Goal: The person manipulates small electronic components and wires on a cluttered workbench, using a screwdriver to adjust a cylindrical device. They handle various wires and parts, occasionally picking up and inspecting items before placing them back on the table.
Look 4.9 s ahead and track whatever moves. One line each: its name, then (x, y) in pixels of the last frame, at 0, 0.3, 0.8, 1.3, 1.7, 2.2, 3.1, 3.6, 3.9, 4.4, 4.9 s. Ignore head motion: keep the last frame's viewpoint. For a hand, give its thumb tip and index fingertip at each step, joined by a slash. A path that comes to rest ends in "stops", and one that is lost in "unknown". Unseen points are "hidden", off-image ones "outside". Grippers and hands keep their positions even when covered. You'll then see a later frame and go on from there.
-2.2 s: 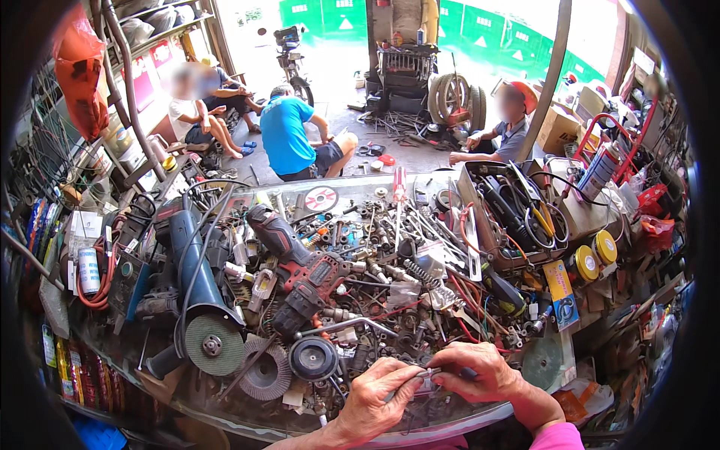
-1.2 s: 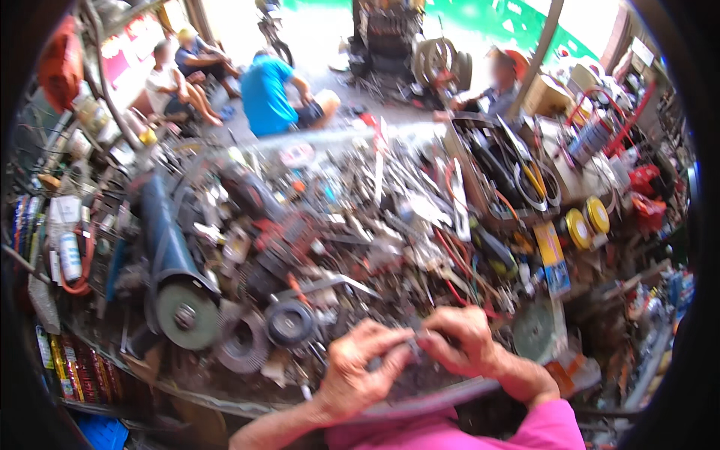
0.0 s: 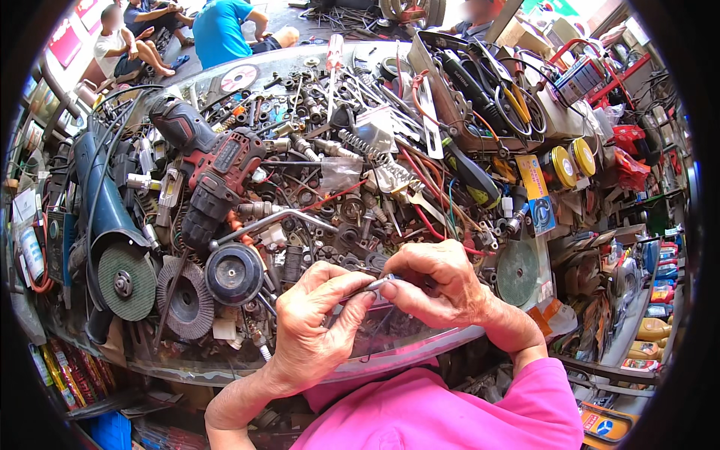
slim steel tweezer-like tool: (353, 296) (319, 268) (315, 244) (313, 222) (337, 281) (343, 293) (315, 257) (282, 217) (363, 240) (371, 244) (314, 231)
L-shaped steel socket wrench: (276, 217) (276, 217) (276, 217) (335, 213) (372, 240) (373, 245) (341, 200) (283, 172) (261, 199) stops
small silver lock cylinder: (386, 280) (402, 238) (391, 237) (398, 231) (411, 240) (418, 251) (416, 226) (386, 249) (388, 251) (392, 253) (396, 257)
left hand: (371, 296)/(371, 278) (337, 269)/(330, 258) (298, 240)/(303, 203) (285, 224)/(310, 194) (311, 263)/(345, 223) (316, 276)/(349, 230) (300, 225)/(316, 192) (284, 201)/(277, 184) (356, 228)/(355, 211) (362, 242)/(358, 228) (352, 224)/(347, 210)
right hand: (384, 288)/(388, 277) (397, 251)/(394, 229) (390, 246)/(386, 226) (398, 241)/(398, 216) (409, 253)/(412, 222) (411, 260)/(413, 232) (412, 234)/(415, 215) (387, 257)/(388, 241) (393, 251)/(395, 232) (396, 254)/(399, 234) (395, 266)/(401, 245)

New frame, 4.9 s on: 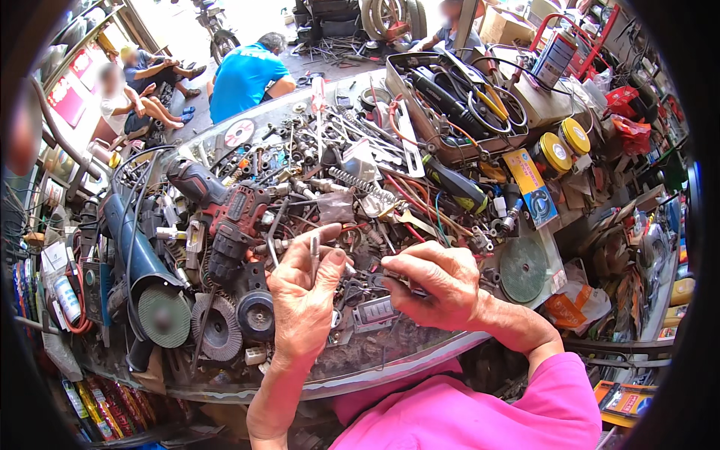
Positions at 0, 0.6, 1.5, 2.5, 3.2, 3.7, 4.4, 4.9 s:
slim steel tweezer-like tool: (314, 259) (335, 281) (352, 290) (353, 291) (369, 296) (358, 294) (375, 281) (372, 283)
left hand: (344, 249)/(341, 237) (370, 278)/(361, 263) (381, 287)/(371, 272) (373, 289)/(375, 272) (393, 299)/(394, 277) (393, 295)/(386, 272) (379, 285)/(383, 272) (381, 290)/(378, 268)
right hand: (390, 280)/(385, 260) (390, 287)/(385, 262) (395, 279)/(403, 263) (388, 282)/(377, 260) (395, 285)/(407, 283) (404, 265)/(405, 261) (398, 274)/(389, 257) (394, 275)/(391, 258)

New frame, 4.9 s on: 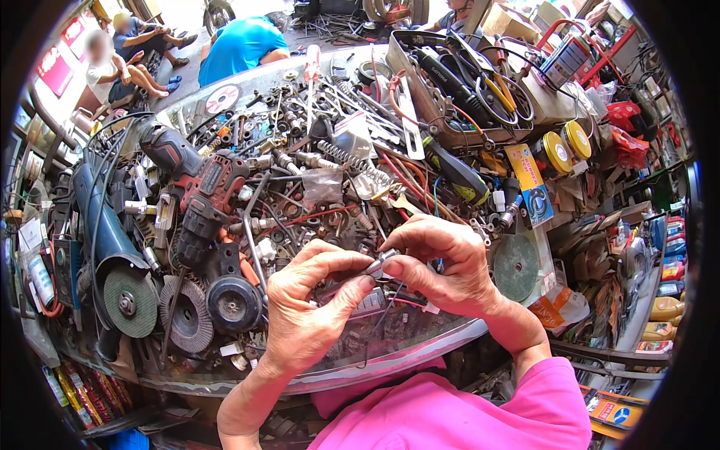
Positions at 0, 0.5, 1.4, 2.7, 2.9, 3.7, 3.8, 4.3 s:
slim steel tweezer-like tool: (360, 274) (345, 251) (348, 283) (309, 277) (309, 277) (263, 271) (254, 268) (250, 263)
small silver lock cylinder: (387, 258) (355, 260) hidden (389, 242) (384, 246) (278, 258) (269, 252) (266, 248)
left hand: (370, 283)/(368, 258) (348, 262)/(350, 242) (372, 287)/(377, 260) (295, 258)/(323, 242) (294, 260)/(324, 245) (290, 268)/(275, 253) (278, 261)/(261, 245) (267, 261)/(259, 249)
right hand: (387, 267)/(383, 247) (410, 226)/(400, 201) (385, 277)/(386, 256) (402, 234)/(379, 224) (397, 236)/(375, 229) (369, 277)/(368, 256) (361, 275)/(356, 250) (373, 250)/(382, 231)

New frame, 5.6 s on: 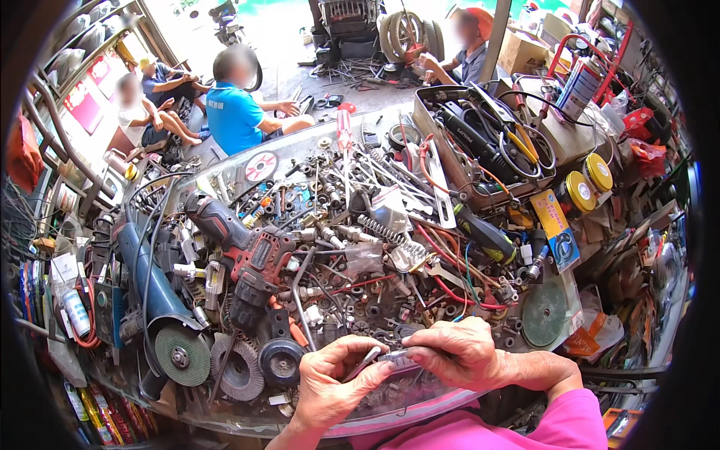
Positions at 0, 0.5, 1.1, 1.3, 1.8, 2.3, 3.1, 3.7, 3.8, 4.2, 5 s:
slim steel tweezer-like tool: (362, 363) (359, 349) (343, 345) (344, 344) (356, 345) (292, 335) (258, 336) (250, 339) (251, 339) (260, 340) (261, 341)
small silver lock cylinder: (389, 358) (373, 342) (355, 333) (356, 332) (330, 324) (302, 313) (263, 313) (252, 323) (254, 322) (265, 322) (265, 324)
small white plastic connector: (354, 365) (354, 365) (354, 365) (354, 365) (354, 365) (354, 365) (354, 365) (339, 362) (339, 363) (354, 348) (383, 315)
left hand: (392, 366)/(381, 345) (373, 350)/(368, 336) (356, 342)/(351, 329) (354, 342)/(351, 330) (364, 342)/(358, 326) (303, 324)/(295, 312) (267, 322)/(257, 314) (257, 327)/(246, 322) (257, 329)/(247, 322) (267, 329)/(258, 323) (267, 330)/(258, 325)
right hand: (409, 361)/(409, 341) (405, 345)/(402, 324) (482, 259)/(490, 247) (493, 249)/(501, 238) (475, 259)/(480, 251) (473, 253)/(479, 248) (406, 369)/(406, 347) (359, 371)/(355, 356) (359, 370)/(353, 356) (360, 370)/(353, 358) (392, 312)/(401, 301)

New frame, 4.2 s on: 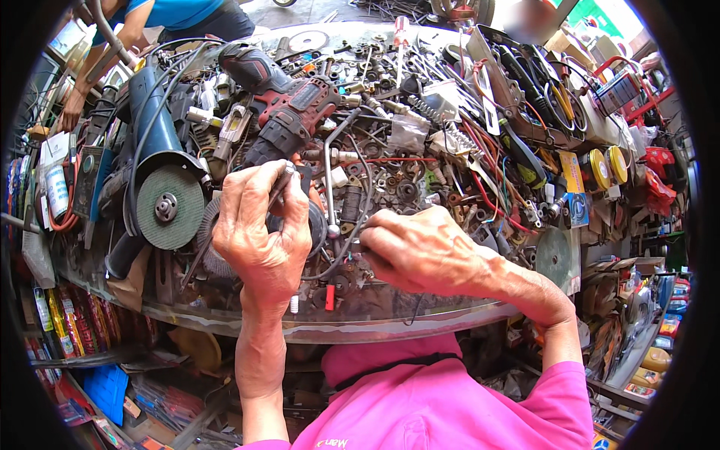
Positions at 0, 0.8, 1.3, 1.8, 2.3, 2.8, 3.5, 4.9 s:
slim steel tweezer-like tool: (278, 189) (278, 190) (273, 188) (246, 193) (217, 196) (187, 206) (188, 204) (222, 189)
small silver lock cylinder: (290, 166) (290, 168) (284, 167) (259, 164) (227, 163) (189, 169) (191, 169) hidden
small white plastic connector: (375, 230) (413, 200) (413, 190) (413, 190) (413, 190) (413, 190) (413, 190) hidden
left hand: (288, 179)/(283, 164) (290, 179)/(283, 167) (284, 179)/(278, 163) (263, 176)/(251, 162) (232, 171)/(217, 163) (194, 176)/(180, 172) (197, 178)/(182, 171) (232, 176)/(222, 166)
right hand: (374, 261)/(371, 243) (423, 198)/(433, 192) (373, 274)/(361, 257) (373, 264)/(366, 251) (330, 313)/(313, 286) (321, 290)/(299, 263) (328, 277)/(323, 265) (336, 145)/(355, 141)

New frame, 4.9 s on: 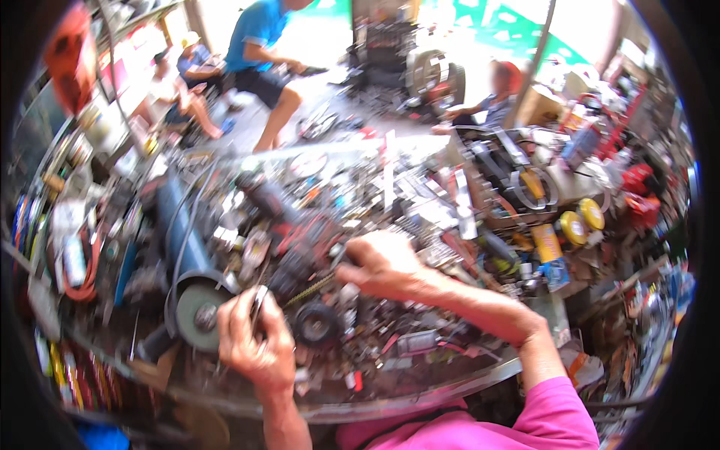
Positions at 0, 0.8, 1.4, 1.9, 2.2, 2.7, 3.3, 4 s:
slim steel tweezer-like tool: (257, 308) (289, 309) (292, 306) hidden hidden hidden hidden hidden
left hand: (263, 298)/(255, 291) (294, 304)/(288, 296) (296, 298)/(289, 291) (291, 302)/(283, 299) (295, 301)/(288, 302) (268, 298)/(255, 299) (297, 299)/(279, 284) (335, 309)/(318, 285)
right hand: (340, 267)/(355, 261) (329, 311)/(326, 303) (337, 298)/(327, 290) (332, 297)/(331, 292) (317, 309)/(316, 302) (315, 307)/(312, 299) (349, 285)/(336, 278) (362, 324)/(351, 307)

